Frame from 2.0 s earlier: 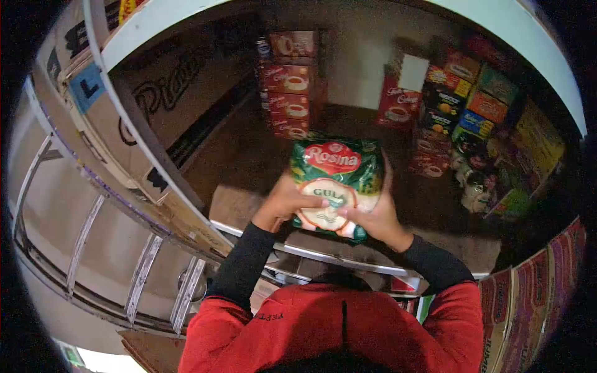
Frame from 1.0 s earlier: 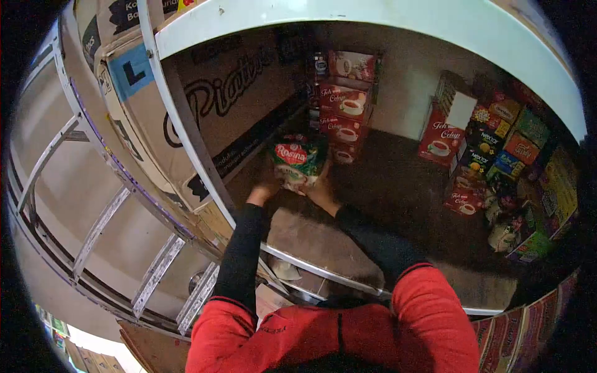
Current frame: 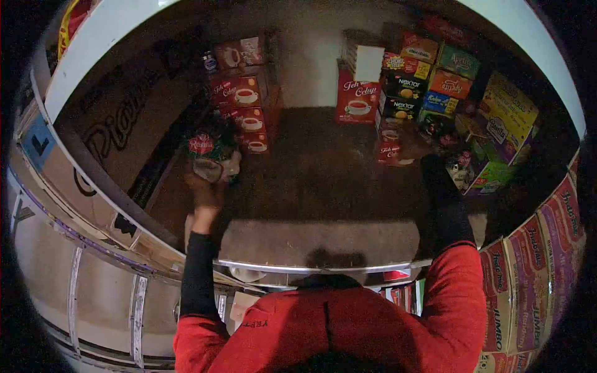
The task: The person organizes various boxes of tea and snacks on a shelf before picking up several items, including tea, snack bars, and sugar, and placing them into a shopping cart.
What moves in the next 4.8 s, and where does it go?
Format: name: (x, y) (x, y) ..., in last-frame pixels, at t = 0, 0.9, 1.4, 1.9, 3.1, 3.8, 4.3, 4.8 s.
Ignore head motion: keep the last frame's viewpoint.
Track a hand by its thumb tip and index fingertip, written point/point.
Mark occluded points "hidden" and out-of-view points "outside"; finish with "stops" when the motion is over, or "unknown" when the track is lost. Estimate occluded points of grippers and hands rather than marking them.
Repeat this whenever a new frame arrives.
red Teh Celup tea box pack: (396, 136) (265, 155) (256, 148) (253, 152) stops
red Teh Celup tea box pack: (392, 155) (392, 155) (392, 155) (395, 133) (244, 116) stops
small green Rosina sugar bag: (464, 171) (464, 171) (464, 171) (464, 171) (464, 171) (461, 179) (295, 213) (194, 179)
left hand: (224, 176)/(194, 159) (235, 221)/(207, 210) (235, 221)/(209, 208) (233, 219)/(207, 209) (235, 220)/(205, 209) (231, 220)/(200, 210) (296, 242)/(264, 202) (213, 181)/(175, 171)
right hand: (410, 133)/(390, 134) (271, 170)/(268, 135) (258, 161)/(263, 152) (383, 128)/(377, 124) (260, 132)/(276, 98) (456, 163)/(458, 153) (295, 191)/(301, 184) (175, 162)/(179, 153)

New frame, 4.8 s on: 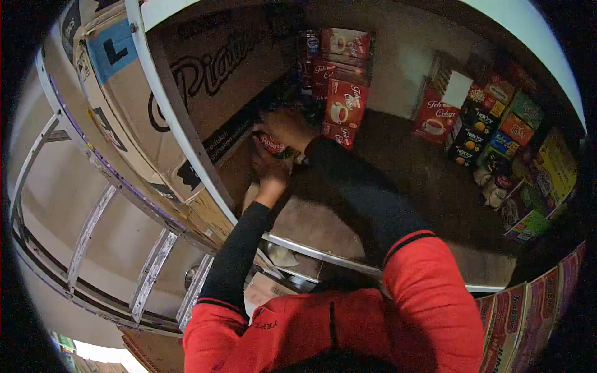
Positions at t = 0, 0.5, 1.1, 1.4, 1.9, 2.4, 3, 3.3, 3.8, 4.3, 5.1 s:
small green Rosina sugar bag: (496, 191) (496, 191) (496, 191) (493, 198) (387, 204) (261, 163) (258, 165) (255, 166) (260, 164) stops
small green Rosina sugar bag: (489, 172) (489, 172) (489, 172) (489, 172) (489, 172) (489, 172) (489, 172) (489, 175) (399, 207) (238, 173) (244, 188)
left hand: (289, 157)/(253, 136) (287, 158)/(272, 133) (299, 193)/(273, 167) (296, 193)/(266, 175) (318, 207)/(286, 176) (277, 184)/(256, 159) (282, 183)/(256, 159) (276, 187)/(247, 164) (278, 172)/(248, 159) (272, 208)/(248, 185) (318, 216)/(291, 190)
right hand: (259, 126)/(264, 120) (432, 148)/(435, 138) (498, 177)/(498, 173) (505, 183)/(505, 180) (403, 163)/(403, 153) (289, 152)/(286, 145) (490, 166)/(495, 157) (491, 176)/(495, 167) (399, 221)/(400, 204) (240, 178)/(242, 166) (426, 91)/(455, 85)

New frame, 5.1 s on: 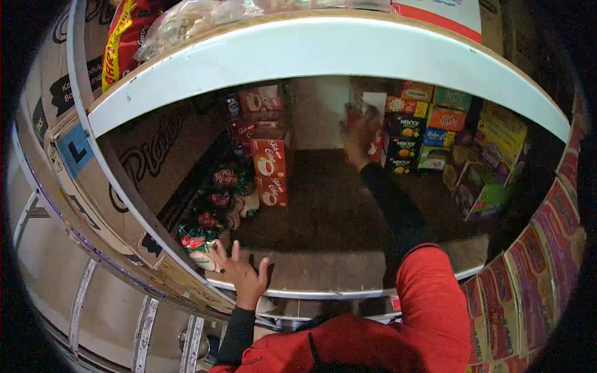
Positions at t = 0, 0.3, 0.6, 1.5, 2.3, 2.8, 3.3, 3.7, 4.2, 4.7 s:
yellow Chocolatos box: (374, 104) (367, 99) (368, 115) (385, 286) hidden outside hidden hidden hidden hidden
left hand: (264, 260)/(233, 243) (258, 258)/(230, 242) (257, 258)/(230, 243) (364, 306)/(371, 278) (404, 282)/(405, 254) (341, 250)/(324, 229) (350, 264)/(338, 245) (360, 277)/(352, 252) (354, 270)/(343, 245) (346, 261)/(329, 245)
right hand: (338, 122)/(364, 106) (357, 101)/(381, 88) (380, 132)/(379, 130) (400, 328)/(440, 268) unknown

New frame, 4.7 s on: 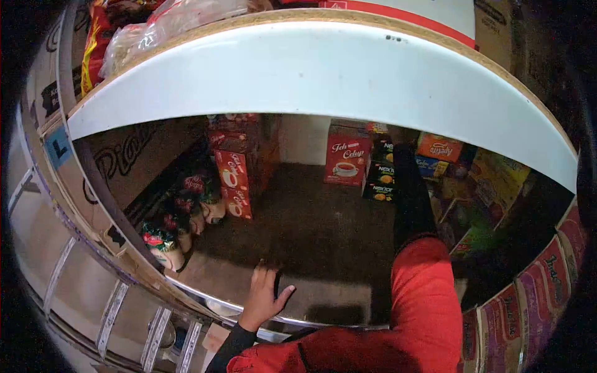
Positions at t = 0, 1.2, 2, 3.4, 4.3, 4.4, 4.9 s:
yellow Chocolatos box: hidden (289, 309) outside outside (287, 152) (284, 147) (285, 148)
left hand: (292, 288)/(277, 267) (304, 311)/(312, 282) outside (300, 311)/(303, 285) (291, 279)/(280, 259) (289, 276)/(277, 258) (285, 273)/(273, 258)
right hand: (382, 117)/(404, 104) (373, 300)/(405, 272) outside outside (291, 155)/(291, 140) (292, 155)/(293, 141) (286, 131)/(291, 115)

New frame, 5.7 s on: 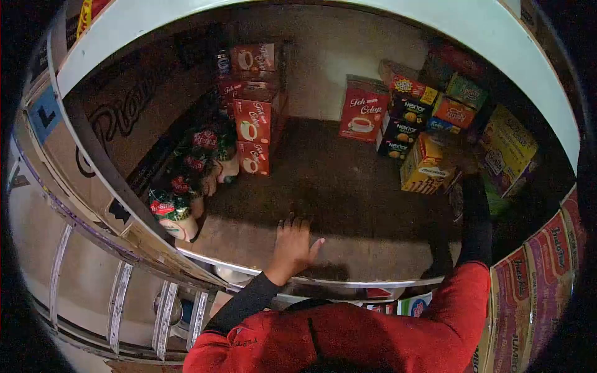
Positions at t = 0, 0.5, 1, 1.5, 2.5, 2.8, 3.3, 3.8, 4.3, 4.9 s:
large red Teh Celup box: (363, 114) (360, 114) (324, 108) (308, 97) (305, 98) (305, 98) (305, 98) (305, 98) (312, 95) (319, 93)
large red Teh Celup box: hidden hidden (359, 95) (359, 95) (350, 109) (293, 36) (267, 43) hidden hidden hidden
left hand: (320, 240)/(307, 219) (316, 236)/(300, 218) (316, 233)/(300, 213) (316, 234)/(300, 219) (313, 234)/(298, 217) (315, 233)/(300, 217) (255, 235)/(239, 220) (247, 232)/(232, 219) stops
right hand: (436, 158)/(435, 131) (365, 92)/(364, 78) (326, 96)/(318, 77) (305, 103)/(308, 89) (357, 103)/(355, 77) (319, 51)/(310, 20) (269, 53)/(265, 29) (293, 62)/(293, 40) (323, 88)/(327, 71) (341, 89)/(347, 72)

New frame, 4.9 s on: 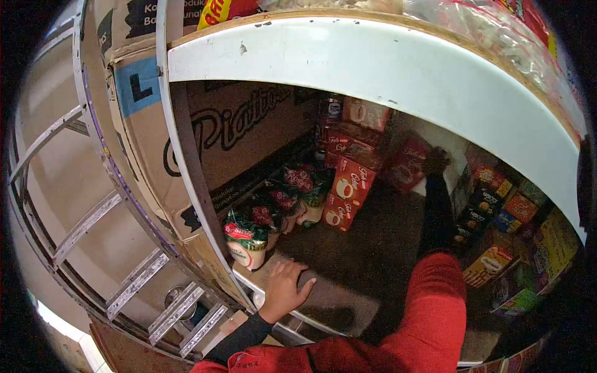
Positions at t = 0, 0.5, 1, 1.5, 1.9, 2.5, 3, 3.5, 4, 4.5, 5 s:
large red Teh Celup box: (408, 162) (412, 154) (382, 112) (375, 122) (368, 117) (424, 138) (421, 221) (342, 228) (324, 223) (320, 215) (322, 218)
right hand: (428, 163)/(436, 147) (425, 164)/(429, 142) (409, 130)/(401, 109) (401, 113)/(416, 89) (369, 103)/(399, 83) (439, 144)/(464, 122) (443, 210)/(448, 175) (328, 243)/(366, 208) (311, 262)/(341, 234) (351, 265)/(374, 232) (490, 257)/(504, 233)

